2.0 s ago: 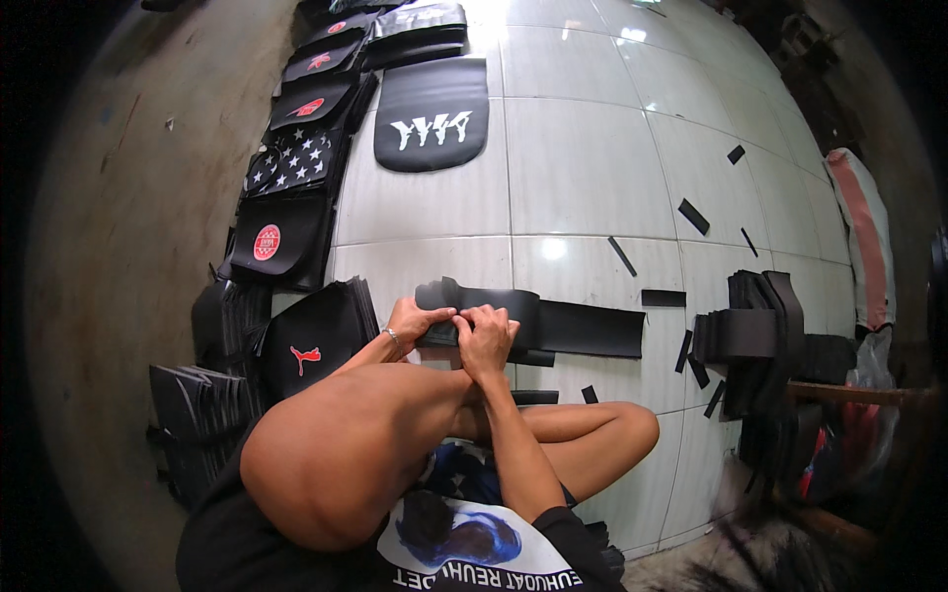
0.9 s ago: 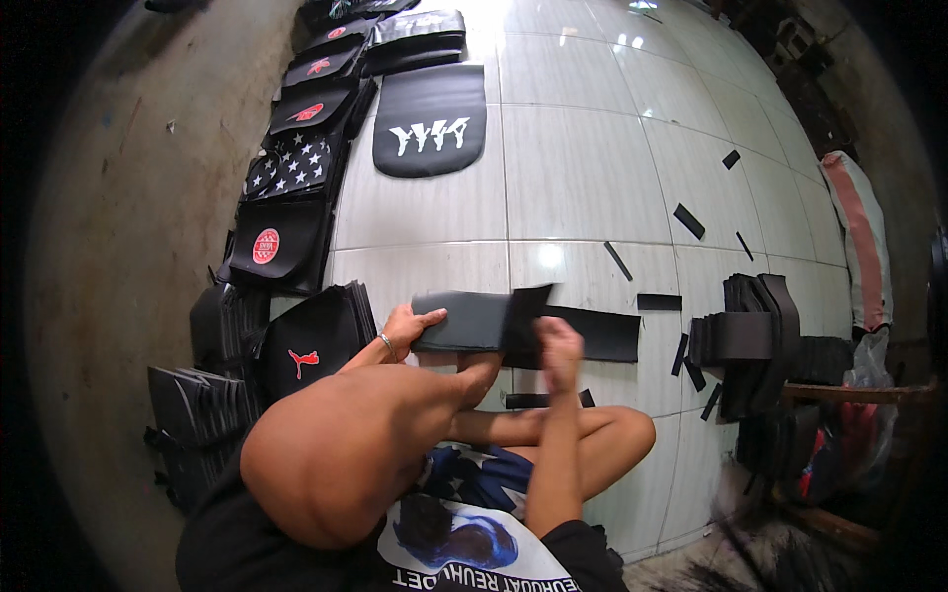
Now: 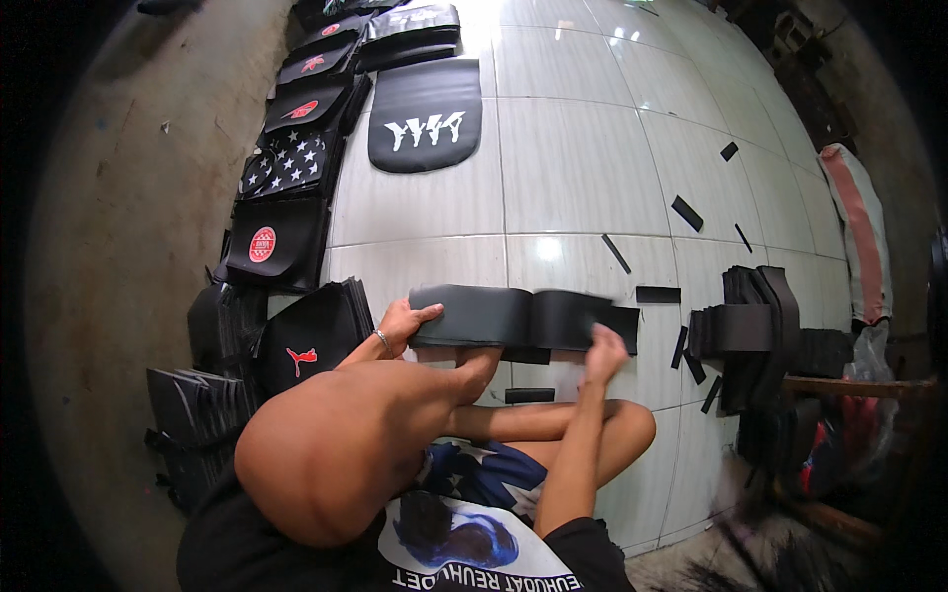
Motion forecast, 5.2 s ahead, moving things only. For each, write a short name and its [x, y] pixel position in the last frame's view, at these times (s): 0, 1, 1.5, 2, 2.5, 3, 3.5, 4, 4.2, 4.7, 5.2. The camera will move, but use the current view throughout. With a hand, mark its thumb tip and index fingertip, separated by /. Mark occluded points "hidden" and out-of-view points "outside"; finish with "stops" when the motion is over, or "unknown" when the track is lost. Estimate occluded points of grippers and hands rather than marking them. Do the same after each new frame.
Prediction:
left hand: [441, 308]/[441, 309] [449, 307]/[450, 305] [456, 310]/[450, 308] [448, 312]/[451, 308] [450, 305]/[447, 306] [437, 302]/[423, 300] [457, 293]/[466, 305] [442, 303]/[449, 302] [435, 305]/[440, 304] [462, 306]/[464, 312] [486, 311]/[474, 312]
right hand: [597, 328]/[597, 325] [652, 348]/[652, 347] [471, 313]/[477, 315] [561, 312]/[563, 309] [473, 316]/[477, 315] [537, 320]/[536, 322] [497, 322]/[497, 324] [673, 373]/[668, 370] [648, 346]/[644, 345] [588, 329]/[584, 335] [500, 325]/[506, 325]

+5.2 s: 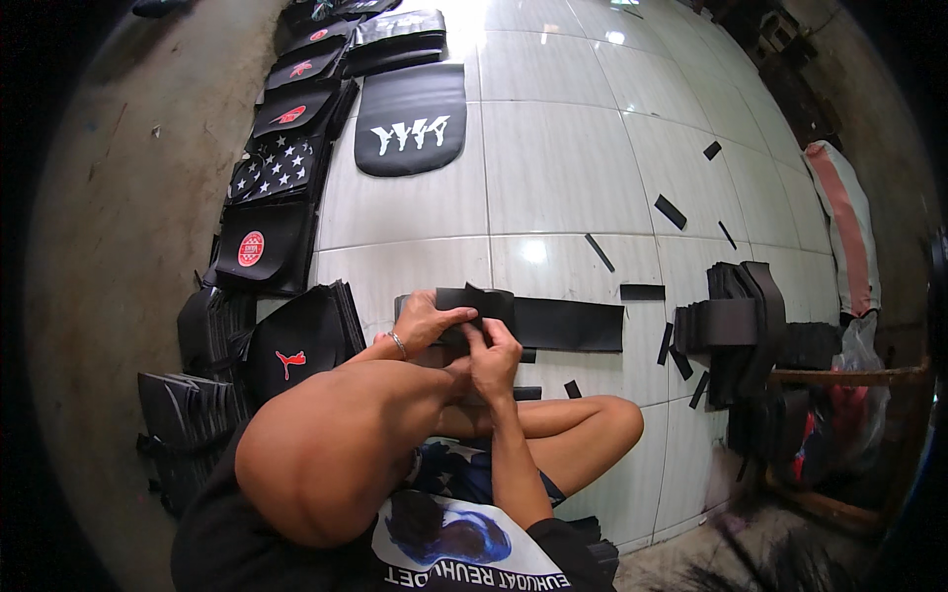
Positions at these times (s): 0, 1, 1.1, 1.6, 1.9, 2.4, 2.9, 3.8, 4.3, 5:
left hand: [470, 311]/[458, 313] [414, 309]/[399, 304] [423, 307]/[409, 299] [423, 298]/[425, 290] [432, 312]/[435, 306] [427, 300]/[429, 295] [433, 308]/[431, 306] [436, 302]/[437, 308] [436, 307]/[425, 312] [430, 296]/[430, 301]
right hand: [484, 325]/[490, 324] [638, 343]/[635, 340] [564, 318]/[566, 313] [461, 311]/[468, 299] [437, 317]/[446, 305] [539, 315]/[536, 317] [436, 319]/[450, 308] [458, 314]/[464, 307] [487, 313]/[491, 309] [462, 319]/[458, 310]

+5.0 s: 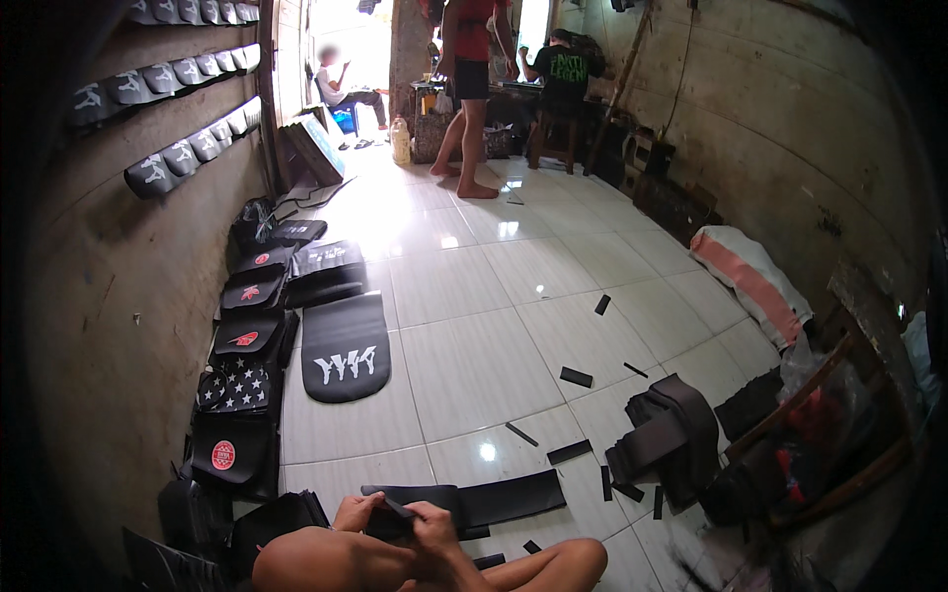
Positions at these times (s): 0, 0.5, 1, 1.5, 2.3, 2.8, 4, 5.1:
left hand: [380, 498]/[383, 502] [378, 504]/[377, 502] [389, 507]/[386, 505] [390, 507]/[391, 508] [391, 508]/[391, 507] [400, 502]/[398, 504] [382, 508]/[383, 507] [387, 505]/[388, 506]
right hand: [411, 512]/[406, 505] [514, 490]/[513, 490] [419, 502]/[423, 502] [473, 491]/[477, 491] [521, 491]/[526, 488] [427, 503]/[428, 503] [572, 496]/[573, 496] [561, 491]/[563, 490]

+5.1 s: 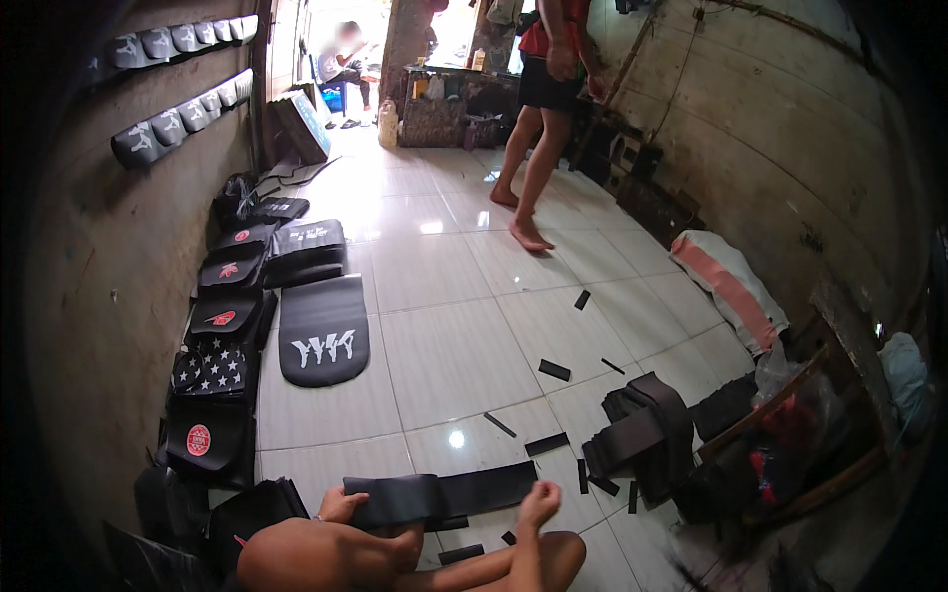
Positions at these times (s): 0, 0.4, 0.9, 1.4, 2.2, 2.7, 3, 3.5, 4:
left hand: [367, 494]/[367, 494] [388, 499]/[381, 499] [379, 494]/[373, 497] [378, 495]/[382, 502] [367, 492]/[368, 501] [395, 497]/[386, 510] [388, 492]/[383, 502] [371, 496]/[362, 487] [372, 492]/[372, 491]
right hand: [540, 483]/[542, 483] [396, 500]/[401, 498] [417, 496]/[418, 496] [390, 503]/[395, 495] [533, 489]/[530, 489] [393, 508]/[399, 499] [416, 502]/[415, 500] [449, 490]/[455, 487] [422, 497]/[423, 499]

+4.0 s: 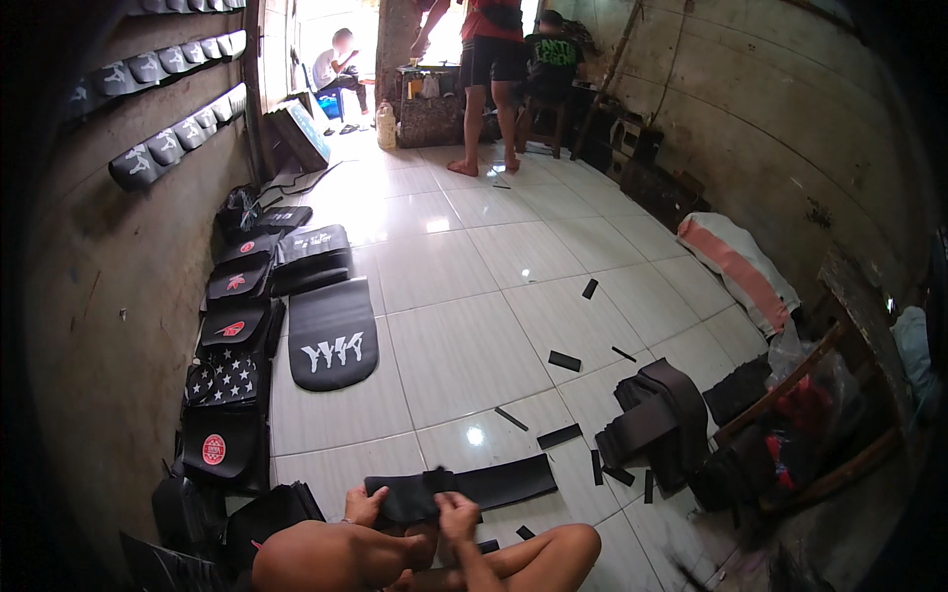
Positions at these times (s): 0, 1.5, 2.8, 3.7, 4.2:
left hand: [387, 492]/[387, 491] [400, 498]/[394, 499] [393, 497]/[391, 500] [363, 488]/[361, 484] [402, 497]/[398, 505]
right hand: [437, 495]/[438, 497] [419, 500]/[425, 499] [525, 476]/[529, 473] [488, 486]/[483, 490] [411, 501]/[416, 498]

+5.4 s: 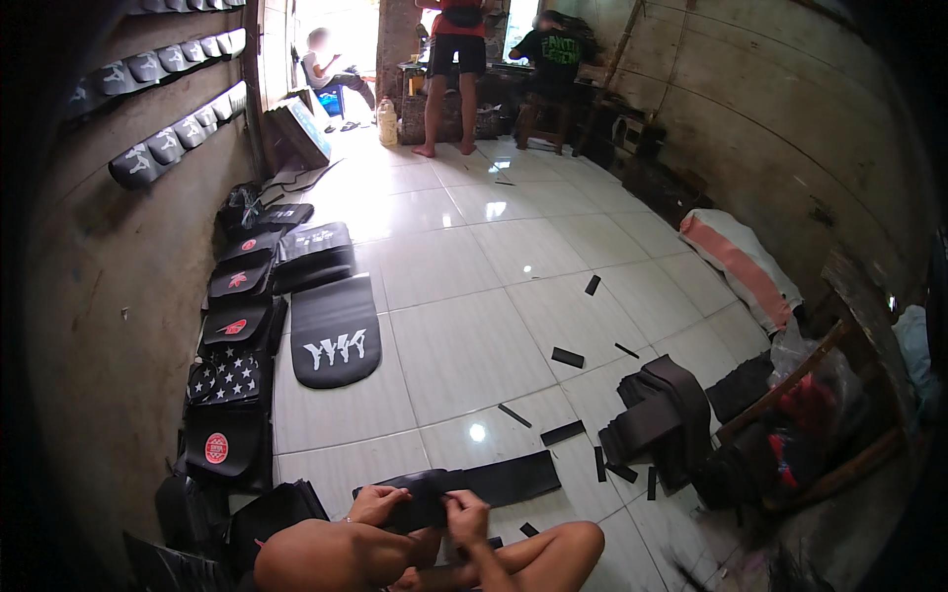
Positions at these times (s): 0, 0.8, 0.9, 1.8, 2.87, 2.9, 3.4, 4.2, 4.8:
left hand: [405, 490]/[408, 499] [401, 492]/[399, 491] [405, 492]/[405, 491] [374, 496]/[377, 496] [382, 489]/[379, 495] [384, 489]/[380, 495] [380, 478]/[382, 481] [363, 494]/[352, 484] [375, 490]/[379, 487]
right hand: [447, 498]/[449, 492] [442, 490]/[446, 496] [452, 492]/[458, 499] [572, 478]/[573, 478] [529, 474]/[534, 472] [512, 472]/[517, 470] [544, 484]/[543, 489] [464, 490]/[464, 488] [451, 494]/[451, 492]

